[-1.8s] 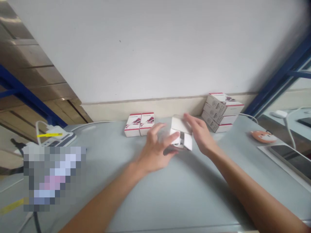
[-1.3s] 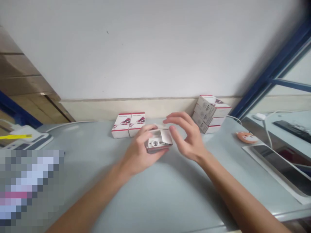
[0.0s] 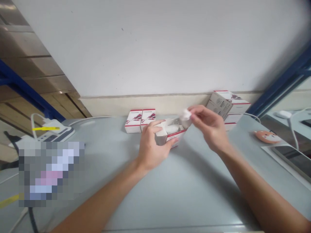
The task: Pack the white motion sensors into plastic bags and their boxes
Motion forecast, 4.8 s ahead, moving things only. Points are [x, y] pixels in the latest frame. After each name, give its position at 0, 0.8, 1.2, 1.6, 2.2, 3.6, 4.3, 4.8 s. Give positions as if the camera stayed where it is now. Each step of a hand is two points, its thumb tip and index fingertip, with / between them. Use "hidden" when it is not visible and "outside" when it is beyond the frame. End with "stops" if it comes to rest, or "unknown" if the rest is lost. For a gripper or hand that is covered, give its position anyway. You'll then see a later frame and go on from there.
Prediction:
white and red cardboard box: [171, 133] [171, 130] [169, 125] [169, 128] [173, 126] [178, 129] [172, 119] [184, 121]
white motion sensor: hidden hidden hidden hidden hidden hidden [212, 108] [204, 110]
clear plastic bag: hidden hidden hidden hidden hidden hidden [220, 107] [211, 108]
small white mounting bracket: [185, 116] [188, 127] [188, 131] stops
left hand: [174, 139]/[162, 131] [173, 138]/[172, 136] [170, 134]/[165, 128] [172, 135]/[168, 130] [170, 134]/[165, 128] [173, 141]/[178, 127] [164, 129]/[161, 112] [176, 120]/[179, 113]
right hand: [193, 115]/[190, 116] [184, 136]/[179, 136] [180, 131]/[177, 127] [178, 134]/[177, 126] [195, 122]/[196, 123] [184, 122]/[185, 124] [238, 96]/[231, 102] [228, 100]/[225, 106]

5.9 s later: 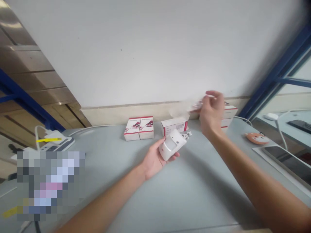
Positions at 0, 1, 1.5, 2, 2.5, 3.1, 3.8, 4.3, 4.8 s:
white motion sensor: [172, 144] [167, 148] [170, 150] [175, 156] [179, 160] [171, 155] [171, 156] [171, 155] [170, 152]
clear plastic bag: [187, 108] [179, 110] stops
left hand: [166, 138]/[173, 140] [162, 142]/[173, 139] [164, 144]/[175, 143] [170, 149]/[179, 150] [173, 153]/[183, 152] [164, 148]/[180, 155] [164, 148]/[180, 155] [163, 148]/[179, 151] [164, 144]/[177, 149]
right hand: [205, 99]/[203, 95] [176, 131]/[172, 138] [187, 121]/[183, 124] [220, 102]/[217, 105] [244, 98]/[243, 99] [232, 98]/[225, 102] [225, 103]/[225, 100] [226, 105]/[234, 98] [213, 109]/[213, 110]

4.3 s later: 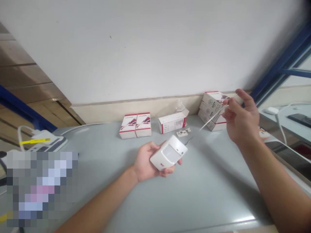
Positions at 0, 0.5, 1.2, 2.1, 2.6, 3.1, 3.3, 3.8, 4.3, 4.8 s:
white motion sensor: [169, 153] [167, 151] [161, 147] [152, 137] [158, 143] [161, 146] [162, 146] [160, 144] [167, 138] [166, 135]
clear plastic bag: [179, 107] [179, 107] [179, 107] [181, 110] [177, 119] [177, 122] [176, 123] [169, 120] [165, 122] [168, 127]
left hand: [160, 147]/[177, 149] [161, 143]/[175, 147] [157, 138]/[170, 142] [147, 133]/[159, 132] [152, 137]/[164, 139] [156, 139]/[166, 140] [158, 138]/[168, 138] [158, 136]/[166, 139] [166, 142]/[168, 134] [166, 143]/[166, 135]
right hand: [228, 99]/[236, 92] [214, 104]/[214, 105] [176, 134]/[172, 134] [194, 109]/[194, 106] [189, 116]/[184, 113] [188, 116]/[184, 113] [185, 119]/[181, 116] [172, 136]/[167, 136] [172, 138]/[173, 135] [170, 144]/[170, 139]

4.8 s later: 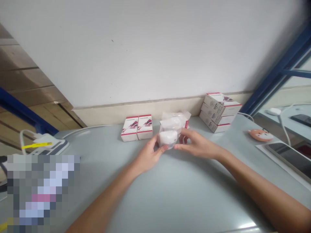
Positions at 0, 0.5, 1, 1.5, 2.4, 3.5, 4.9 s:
white motion sensor: [169, 137] [169, 137] [169, 137] [170, 140] [157, 134] [164, 137] [168, 133]
clear plastic bag: [171, 129] [169, 134] [169, 136] [170, 138] [157, 134] [165, 137] [168, 133]
left hand: [168, 146]/[168, 137] [170, 148]/[167, 137] [171, 146]/[166, 136] [174, 150]/[169, 137] [156, 131]/[157, 126] [166, 142]/[161, 132] [153, 128]/[161, 139]
right hand: [173, 146]/[173, 141] [172, 147]/[174, 143] [172, 153]/[172, 147] [171, 155]/[173, 150] [173, 136]/[171, 129] [178, 130]/[184, 136] [182, 128]/[185, 134]

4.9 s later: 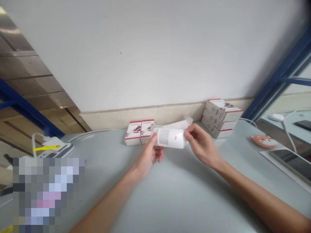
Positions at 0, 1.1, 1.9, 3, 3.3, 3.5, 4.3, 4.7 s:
white and red cardboard box: [177, 126] [177, 126] [174, 135] [171, 147] [168, 147] [168, 147] [171, 153] [172, 152]
white motion sensor: [171, 138] [182, 124] [199, 112] [183, 125] [176, 128] [176, 128] [170, 129] [171, 139]
clear plastic bag: [171, 137] [183, 120] [200, 109] [184, 119] [176, 122] [176, 122] [170, 124] [171, 137]
left hand: [157, 132]/[164, 144] [167, 141]/[169, 133] [162, 146]/[161, 142] [164, 150]/[162, 138] [174, 152]/[166, 135] [174, 150]/[166, 134] [178, 154]/[162, 137] [178, 152]/[163, 138]
right hand: [185, 133]/[187, 139] [178, 141]/[182, 126] [191, 125]/[198, 110] [183, 142]/[181, 126] [182, 147]/[171, 135] [184, 141]/[172, 132] [180, 141]/[183, 137] [185, 139]/[182, 129]

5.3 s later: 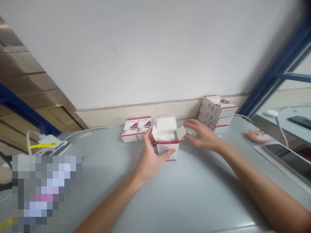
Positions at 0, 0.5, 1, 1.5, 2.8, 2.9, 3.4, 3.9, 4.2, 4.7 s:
small white mounting bracket: [188, 134] [188, 135] [168, 136] [164, 136] hidden hidden hidden hidden hidden hidden
left hand: [172, 148]/[151, 127] [173, 149]/[153, 128] [174, 149]/[155, 128] [173, 150]/[156, 129] [166, 146]/[169, 133] [167, 147]/[169, 134] [168, 147]/[168, 131] [168, 146]/[168, 131] [168, 147]/[168, 132] [168, 148]/[166, 131]
right hand: [184, 134]/[181, 128] [181, 137]/[179, 135] [168, 136]/[167, 134] [166, 133]/[163, 139] [178, 133]/[175, 132] [178, 130]/[178, 129] [182, 128]/[172, 131] [175, 129]/[172, 128] [179, 130]/[171, 130] [178, 137]/[170, 135]

